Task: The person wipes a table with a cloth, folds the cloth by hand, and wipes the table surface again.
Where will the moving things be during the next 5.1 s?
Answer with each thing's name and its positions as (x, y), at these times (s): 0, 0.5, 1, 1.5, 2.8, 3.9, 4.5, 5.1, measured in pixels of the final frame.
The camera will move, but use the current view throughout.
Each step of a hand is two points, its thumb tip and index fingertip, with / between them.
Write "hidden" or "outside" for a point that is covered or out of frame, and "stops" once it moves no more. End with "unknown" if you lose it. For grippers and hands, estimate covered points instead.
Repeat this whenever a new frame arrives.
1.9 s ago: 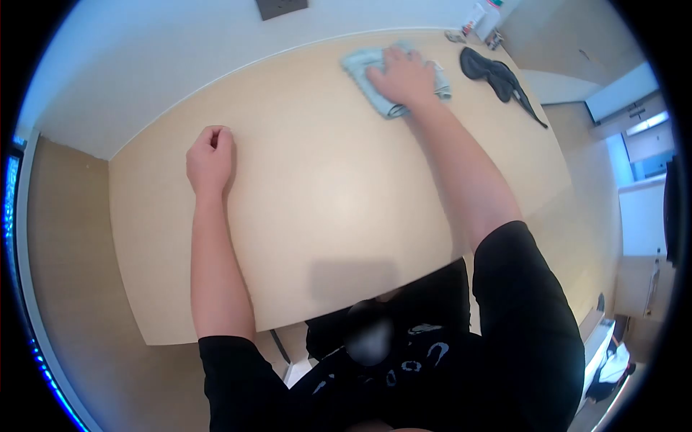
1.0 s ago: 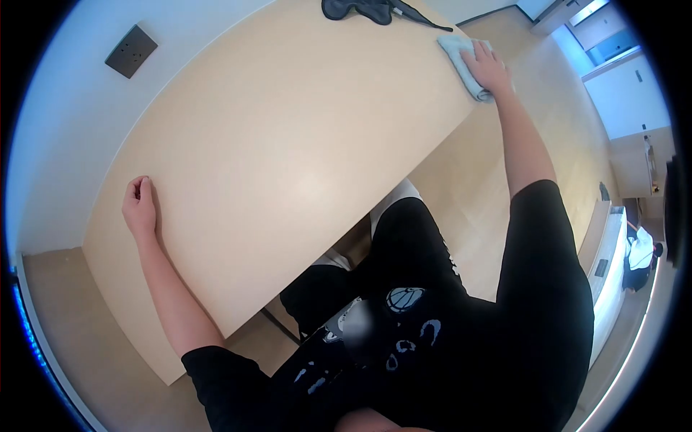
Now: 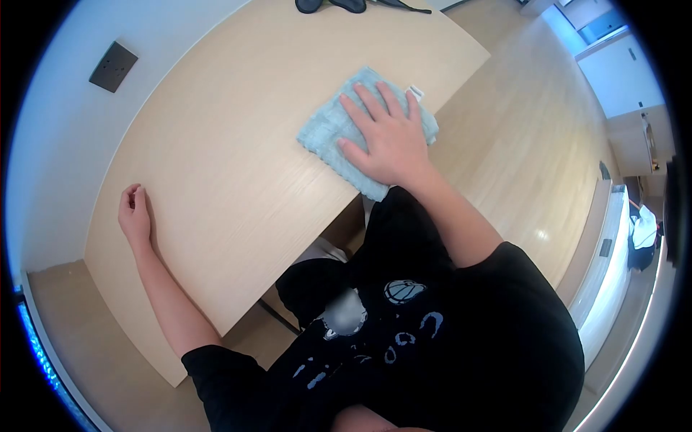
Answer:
light blue cloth: (367, 134) (431, 71) (454, 45) (391, 99) (455, 42) (362, 150) (453, 55) (403, 99)
right hand: (345, 141)/(348, 98) (417, 64)/(424, 37) (442, 32)/(452, 17) (368, 101)/(377, 64) (453, 29)/(469, 24) (356, 168)/(351, 123) (441, 40)/(458, 27) (391, 92)/(403, 62)

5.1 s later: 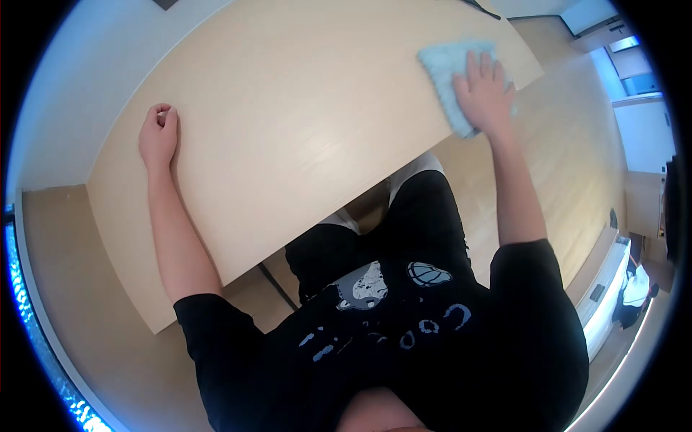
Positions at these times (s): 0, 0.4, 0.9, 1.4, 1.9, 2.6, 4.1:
light blue cloth: (465, 86) (316, 181) (310, 184) (305, 179) (241, 212) (140, 282) (476, 53)
left hand: (172, 110)/(168, 109) (171, 110)/(168, 108) (170, 122)/(167, 123) (366, 165)/(325, 137) (279, 198)/(242, 172) (141, 273)/(125, 258) (518, 75)/(501, 39)
right hand: (457, 77)/(473, 53) (292, 203)/(287, 153) (310, 223)/(292, 184) (463, 65)/(466, 49) (462, 62)/(466, 48) (462, 70)/(467, 58) (522, 49)/(530, 46)

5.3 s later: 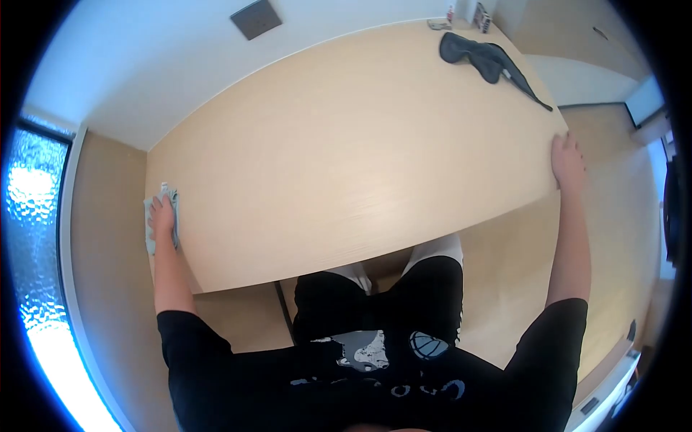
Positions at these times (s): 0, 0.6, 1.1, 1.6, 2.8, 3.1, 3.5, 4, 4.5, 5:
light blue cloth: (162, 221) (420, 129) (376, 145) (154, 225) (376, 92) (228, 129) (160, 171) (154, 169) (245, 111) (374, 53)
left hand: (167, 195)/(156, 193) (462, 144)/(453, 103) (411, 156)/(401, 117) (155, 206)/(143, 206) (410, 91)/(394, 62) (243, 112)/(229, 100) (162, 149)/(149, 154) (158, 144)/(148, 153) (263, 90)/(241, 85) (406, 44)/(383, 25)

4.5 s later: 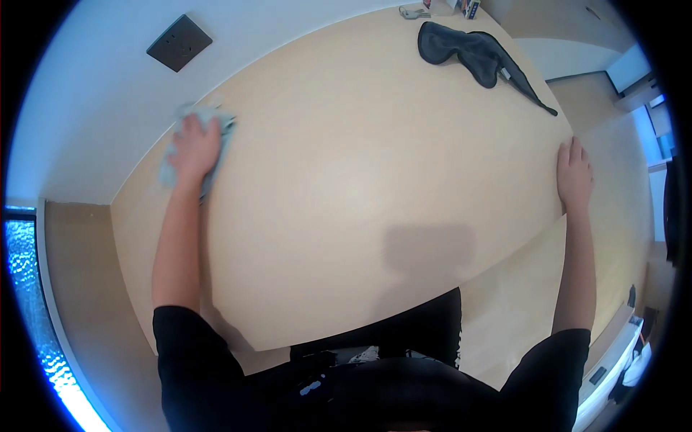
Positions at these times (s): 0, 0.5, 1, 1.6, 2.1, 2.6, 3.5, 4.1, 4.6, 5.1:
light blue cloth: (198, 149) (346, 55) (368, 75) (309, 300) (161, 334) (193, 333) (519, 190) (304, 245) (146, 319) (190, 242)
left hand: (214, 121)/(188, 117) (385, 39)/(353, 18) (411, 81)/(392, 42) (345, 314)/(334, 265) (155, 320)/(142, 313) (197, 322)/(174, 307) (557, 206)/(548, 154) (347, 244)/(313, 194) (139, 300)/(127, 298) (204, 219)/(178, 201)

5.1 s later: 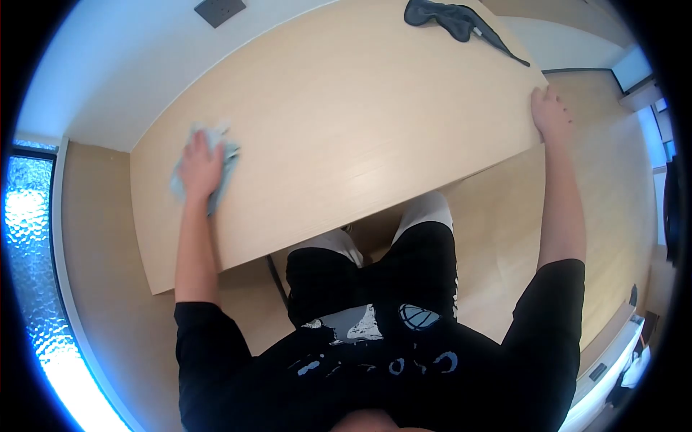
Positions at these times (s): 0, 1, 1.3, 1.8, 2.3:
light blue cloth: (204, 167) (290, 112) (166, 200) (143, 213) (278, 85)
left hand: (219, 146)/(198, 133) (319, 103)/(299, 74) (165, 180)/(152, 176) (143, 189)/(132, 195) (310, 69)/(287, 49)

